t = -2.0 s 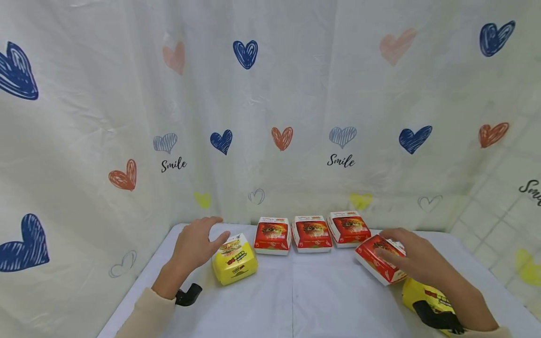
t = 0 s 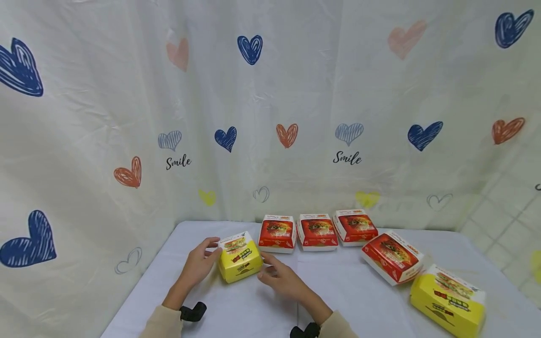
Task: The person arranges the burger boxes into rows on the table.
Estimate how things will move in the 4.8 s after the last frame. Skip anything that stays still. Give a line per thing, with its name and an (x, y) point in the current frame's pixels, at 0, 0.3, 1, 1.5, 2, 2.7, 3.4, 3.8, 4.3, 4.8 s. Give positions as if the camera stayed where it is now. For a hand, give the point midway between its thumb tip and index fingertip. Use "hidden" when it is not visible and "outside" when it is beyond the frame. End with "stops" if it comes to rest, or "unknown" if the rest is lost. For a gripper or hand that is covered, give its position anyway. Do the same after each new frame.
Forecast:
yellow burger box: (239, 257) (239, 261) (240, 268) (242, 271) (245, 274) (247, 274) stops
left hand: (227, 245) (228, 248) (232, 253) (237, 254) (241, 256) (245, 261) stops
right hand: (265, 265) (264, 268) (265, 267) (269, 270) (271, 268) (273, 267) (272, 266) (274, 266) (277, 266) (278, 268)

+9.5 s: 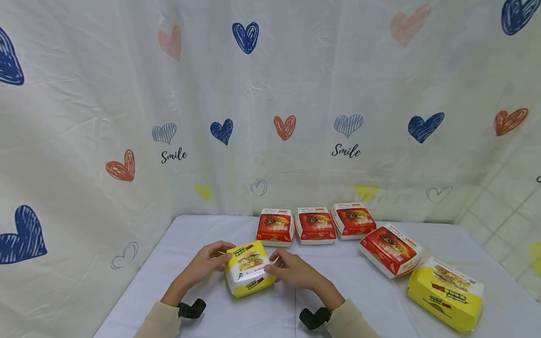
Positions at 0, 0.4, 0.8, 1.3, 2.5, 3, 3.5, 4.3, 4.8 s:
left hand: (242, 252) (242, 251) (242, 250) (243, 253) (247, 254) (249, 252) (250, 251) (247, 246) (246, 235)
right hand: (274, 267) (273, 267) (274, 267) (275, 260) (276, 260) (278, 258) (278, 258) (284, 254) (295, 237)

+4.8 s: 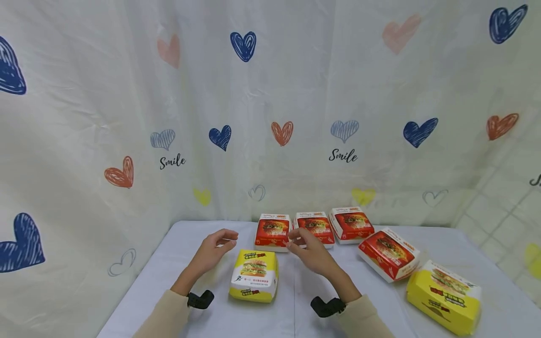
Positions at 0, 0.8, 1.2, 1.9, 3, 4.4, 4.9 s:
left hand: (244, 240) (263, 228) (268, 229) (263, 228) (259, 231) (254, 233) (253, 233)
right hand: (294, 241) (291, 228) (290, 233) (284, 233) (282, 230) (279, 234) (279, 235)

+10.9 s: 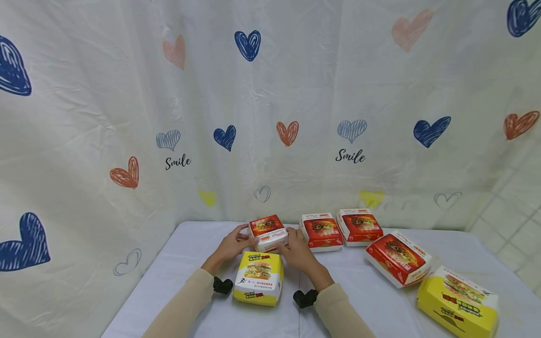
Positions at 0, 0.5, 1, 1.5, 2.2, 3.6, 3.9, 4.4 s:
left hand: (260, 232) (260, 231) (260, 230) (259, 230) (259, 230) (298, 203) (321, 222) (322, 236)
right hand: (289, 238) (290, 236) (290, 238) (289, 239) (288, 240) (333, 210) (343, 224) (342, 229)

